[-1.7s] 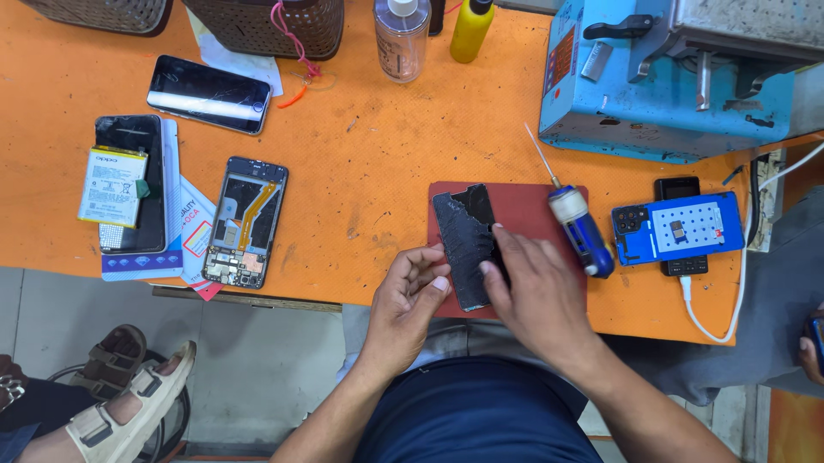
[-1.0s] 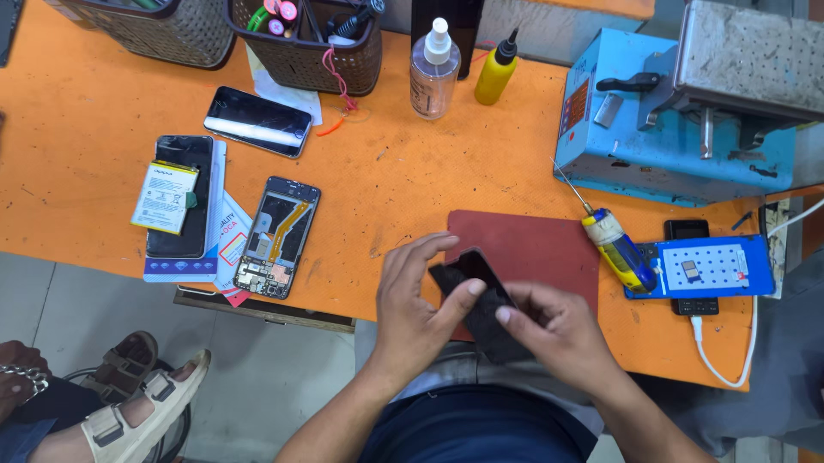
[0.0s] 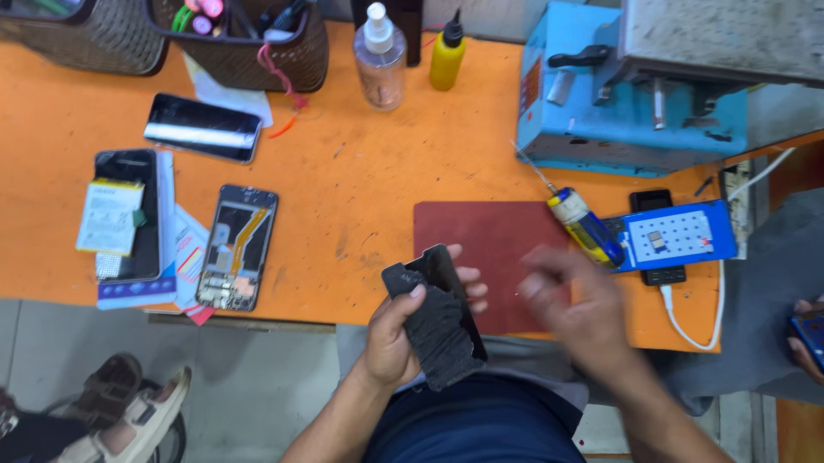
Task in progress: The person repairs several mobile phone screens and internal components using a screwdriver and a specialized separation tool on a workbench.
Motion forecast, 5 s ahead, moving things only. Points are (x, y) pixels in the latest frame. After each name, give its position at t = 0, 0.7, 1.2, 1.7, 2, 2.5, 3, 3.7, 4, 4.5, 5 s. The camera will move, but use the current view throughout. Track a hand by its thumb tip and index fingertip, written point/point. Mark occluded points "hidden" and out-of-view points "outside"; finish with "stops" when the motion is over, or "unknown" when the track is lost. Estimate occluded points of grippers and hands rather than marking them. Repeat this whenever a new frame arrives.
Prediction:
black phone screen panel with silver back: (435, 316) (472, 281) (474, 296) (464, 319) (456, 300) (461, 274) stops
yellow and blue rotary glue remover: (585, 226) (585, 226) (585, 226) (580, 224) (585, 249) (533, 317) (508, 298) (499, 297) stops
left hand: (419, 285)/(455, 248) (412, 308)/(468, 288) (438, 298)/(491, 282) (445, 276)/(465, 234) (444, 257)/(463, 234) (450, 232)/(467, 216) stops
right hand: (528, 283)/(530, 263) (508, 301)/(494, 289) (518, 315)/(501, 302) (566, 231)/(593, 191) (578, 255)/(598, 226) (532, 319)/(503, 290) (499, 317)/(507, 262) (500, 318)/(499, 270) (508, 313)/(502, 269) stops

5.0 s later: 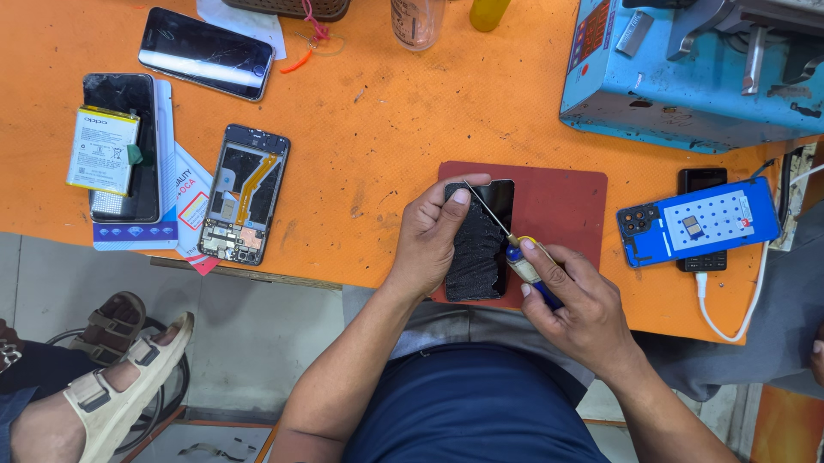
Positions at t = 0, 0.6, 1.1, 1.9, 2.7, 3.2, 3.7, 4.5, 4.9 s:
yellow and blue rotary glue remover: (532, 273) (533, 271) (534, 272) (534, 274) (535, 271) (546, 277) (558, 280) (535, 274) (534, 270)
right hand: (527, 286)/(524, 242) (528, 288)/(524, 242) (528, 287)/(524, 243) (531, 288)/(524, 244) (533, 288)/(526, 245) (546, 294)/(540, 250) (554, 298)/(548, 255) (531, 291)/(533, 246) (529, 286)/(529, 239)

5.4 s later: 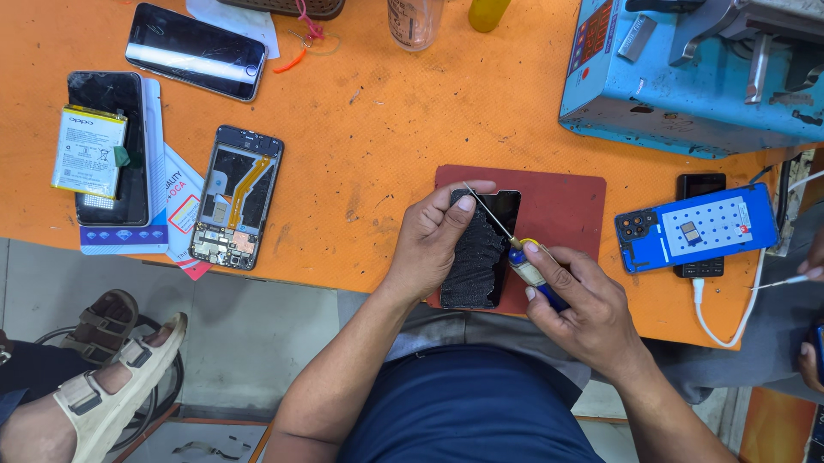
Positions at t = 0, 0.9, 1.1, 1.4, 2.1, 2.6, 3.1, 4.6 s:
yellow and blue rotary glue remover: (534, 274) (539, 274) (539, 274) (541, 276) (541, 271) (538, 269) (541, 267) (564, 258)
right hand: (530, 290)/(527, 246) (535, 291)/(530, 248) (535, 292)/(530, 249) (536, 292)/(532, 249) (537, 290)/(532, 243) (535, 287)/(530, 239) (537, 286)/(532, 243) (551, 272)/(561, 228)

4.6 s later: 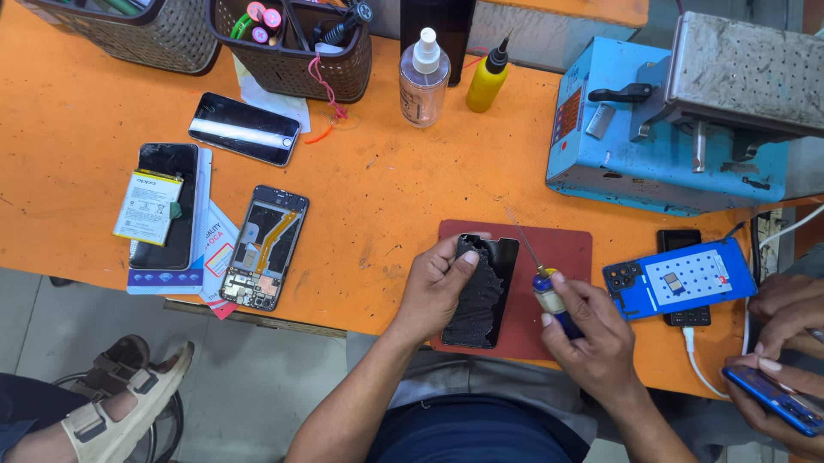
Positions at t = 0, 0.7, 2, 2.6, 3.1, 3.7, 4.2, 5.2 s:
yellow and blue rotary glue remover: (556, 304) (538, 312) (546, 312) (545, 312) (546, 313) (561, 300) (557, 325) (520, 325)
left hand: (476, 253)/(490, 242) (478, 254)/(495, 241) (477, 255)/(492, 240) (473, 253)/(487, 236) (480, 262)/(493, 237) (478, 262)/(490, 237) (490, 263)/(464, 222) (432, 252)/(444, 262)
right hand: (546, 317)/(551, 276) (535, 328)/(526, 282) (544, 326)/(531, 285) (544, 326)/(530, 286) (544, 327)/(534, 287) (549, 314)/(553, 273) (554, 338)/(563, 290) (505, 327)/(505, 287)

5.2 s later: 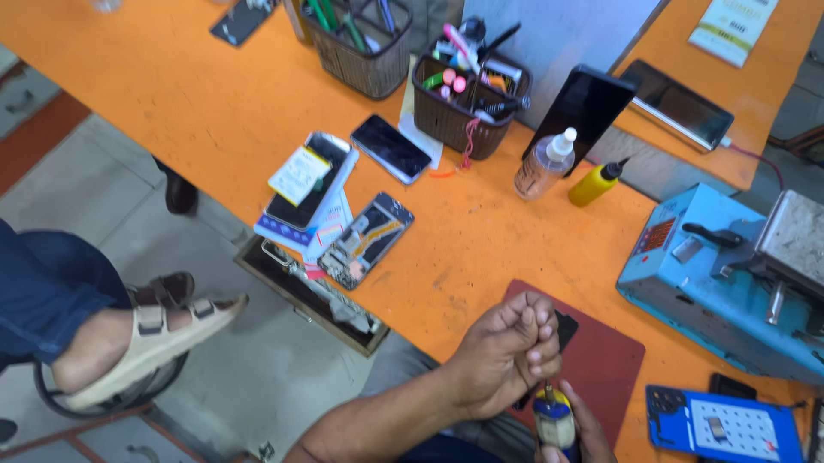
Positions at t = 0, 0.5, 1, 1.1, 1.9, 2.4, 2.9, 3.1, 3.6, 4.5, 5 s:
black phone screen panel with silver back: (551, 345) (551, 345) (551, 345) (551, 345) (567, 365) outside outside outside stops
yellow and blue rotary glue remover: (556, 427) (582, 423) (557, 256) (565, 272) (565, 272) (565, 272) (565, 272) (565, 272) (565, 272) (565, 272) (547, 265)
left hand: (536, 309)/(541, 322) (445, 248)/(428, 228) (543, 378)/(534, 334) (548, 380)/(542, 339) (542, 375)/(542, 353) (523, 346)/(529, 334) (512, 341)/(516, 332) (513, 338)/(517, 328) (515, 341)/(510, 339) (516, 325)/(516, 317) (525, 333)/(522, 329)
right hand: (545, 419)/(557, 380) (577, 437)/(604, 386) (567, 276)/(576, 231) (590, 308)/(613, 272) (572, 377)/(572, 367) outside outside (821, 340)/outside (556, 389)/(561, 356) (595, 390)/(608, 367) (560, 280)/(572, 246)

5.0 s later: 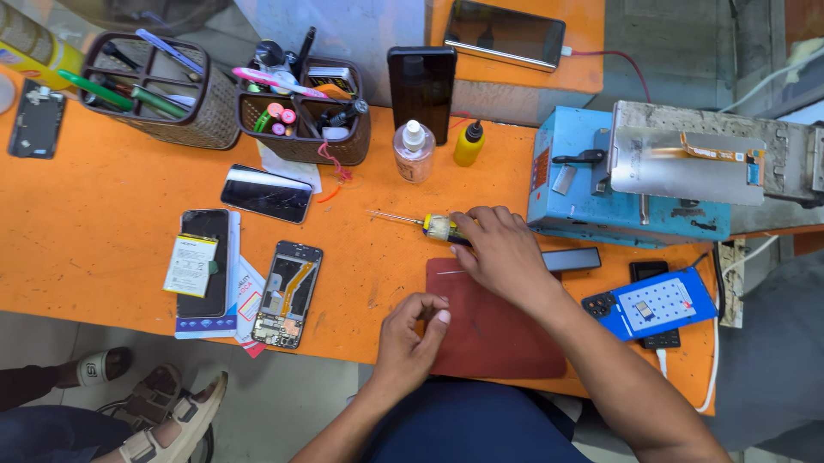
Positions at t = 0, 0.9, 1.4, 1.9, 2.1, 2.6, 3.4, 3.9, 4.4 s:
yellow and blue rotary glue remover: (451, 229) (689, 414) (766, 321) (745, 264) (737, 260) (725, 266) (731, 270) stops
blue phone with white dotted sticker: (650, 306) (650, 306) (650, 306) (650, 306) (650, 306) (650, 306) (649, 307) (625, 306) (593, 301)
gray rectangular tool with metal rod: (566, 260) (674, 267) (648, 266) (655, 269) (651, 268) (641, 270) (576, 279) (545, 285) (530, 288)
left hand: (444, 314)/(441, 309) (568, 295)/(571, 245) (559, 280)/(559, 249) (542, 286)/(541, 251) (529, 291)/(525, 254) (511, 281)/(503, 278) (462, 286)/(455, 288) (439, 296)/(432, 297) (419, 311)/(415, 310)
right hand: (458, 250)/(455, 216) (683, 415)/(698, 396) (766, 324)/(805, 311) (739, 268)/(771, 251) (730, 267)/(758, 248) (723, 268)/(751, 254) (678, 345)/(661, 271) (639, 343)/(645, 281) (586, 337)/(633, 305)

